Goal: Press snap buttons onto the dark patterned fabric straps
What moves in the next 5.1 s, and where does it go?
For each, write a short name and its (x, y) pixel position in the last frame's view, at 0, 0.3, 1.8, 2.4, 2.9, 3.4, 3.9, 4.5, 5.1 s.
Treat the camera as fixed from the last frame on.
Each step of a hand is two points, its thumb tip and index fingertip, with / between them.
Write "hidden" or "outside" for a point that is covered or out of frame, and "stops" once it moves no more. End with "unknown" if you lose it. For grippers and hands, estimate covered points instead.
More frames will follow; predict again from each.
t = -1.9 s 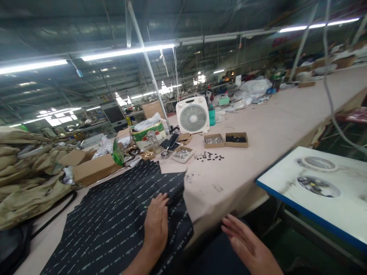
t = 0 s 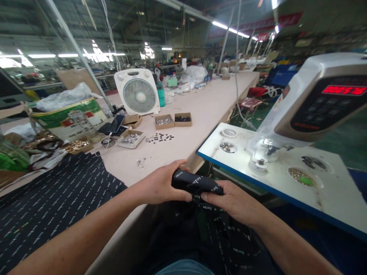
dark patterned fabric piece: (204, 202) (203, 214) (173, 211) (192, 182) (193, 190) (194, 199) (201, 258) (199, 273) (197, 263)
small metal snap button part: hidden hidden hidden hidden (155, 139) (167, 154) (202, 224) (203, 241) (200, 234)
left hand: (187, 196)/(189, 162) (187, 202)/(185, 202) (174, 204)/(181, 199) (184, 200)/(183, 197) unknown
right hand: (203, 195)/(199, 199) (202, 198)/(198, 201) (181, 186)/(182, 189) (170, 153)/(171, 152) (157, 141)/(156, 143) (167, 154)/(167, 157) (204, 225)/(206, 222) (209, 243)/(207, 231) (212, 241)/(200, 229)

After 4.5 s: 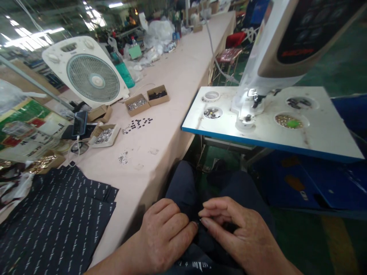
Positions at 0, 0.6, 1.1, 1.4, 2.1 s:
dark patterned fabric piece: (198, 256) (196, 244) (196, 223) (197, 217) (200, 220)
left hand: (191, 231)/(198, 227) (188, 221)/(194, 219) (185, 216)/(190, 216) (195, 225)/(190, 220) (197, 229)/(193, 223)
right hand: (206, 219)/(202, 208) (208, 217)/(194, 209) (202, 226)/(186, 196) (203, 215)/(186, 195) (199, 217)/(193, 201)

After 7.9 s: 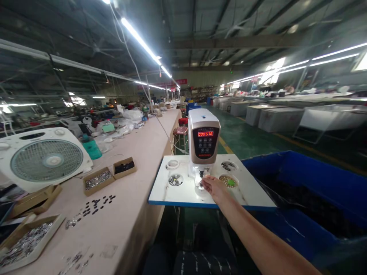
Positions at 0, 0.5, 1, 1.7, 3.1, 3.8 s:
dark patterned fabric piece: hidden hidden (204, 245) (206, 228) (199, 216) (200, 215)
right hand: (201, 178)/(206, 177) (203, 177)/(205, 176) (198, 206)/(196, 192) (206, 196)/(207, 201) (203, 179)/(203, 181) (202, 180)/(199, 179)

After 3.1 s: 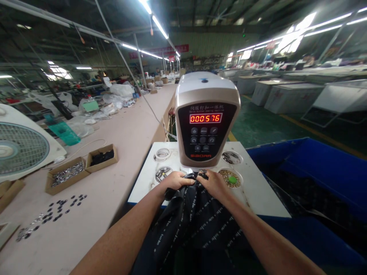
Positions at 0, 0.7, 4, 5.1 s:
right hand: (198, 176)/(197, 177) (196, 177)/(194, 175) outside outside

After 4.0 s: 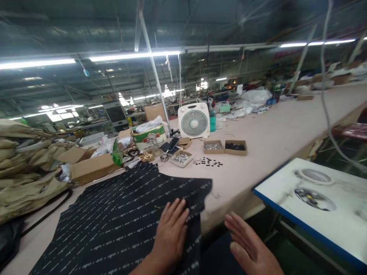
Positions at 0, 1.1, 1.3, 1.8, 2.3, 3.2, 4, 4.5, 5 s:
dark patterned fabric piece: (155, 222) (220, 268) (221, 268) outside (230, 264) (227, 249) (234, 229) (235, 233) (236, 236)
left hand: (182, 224)/(189, 211) (227, 243)/(222, 235) (211, 239)/(212, 234) (229, 233)/(234, 239) (230, 230)/(234, 234) (221, 224)/(226, 229) (227, 243)/(225, 246) unknown
right hand: (229, 234)/(227, 209) (231, 237)/(229, 243) (235, 244)/(238, 256) (239, 235)/(243, 247) (236, 242)/(234, 237) (228, 224)/(226, 222) (206, 187)/(206, 187) (202, 181)/(200, 183) (206, 179)/(205, 182)

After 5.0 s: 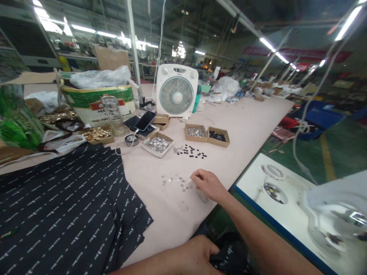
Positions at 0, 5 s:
dark patterned fabric piece: (232, 258) outside
right hand: (194, 178)/(192, 182) (222, 194)/(226, 195)

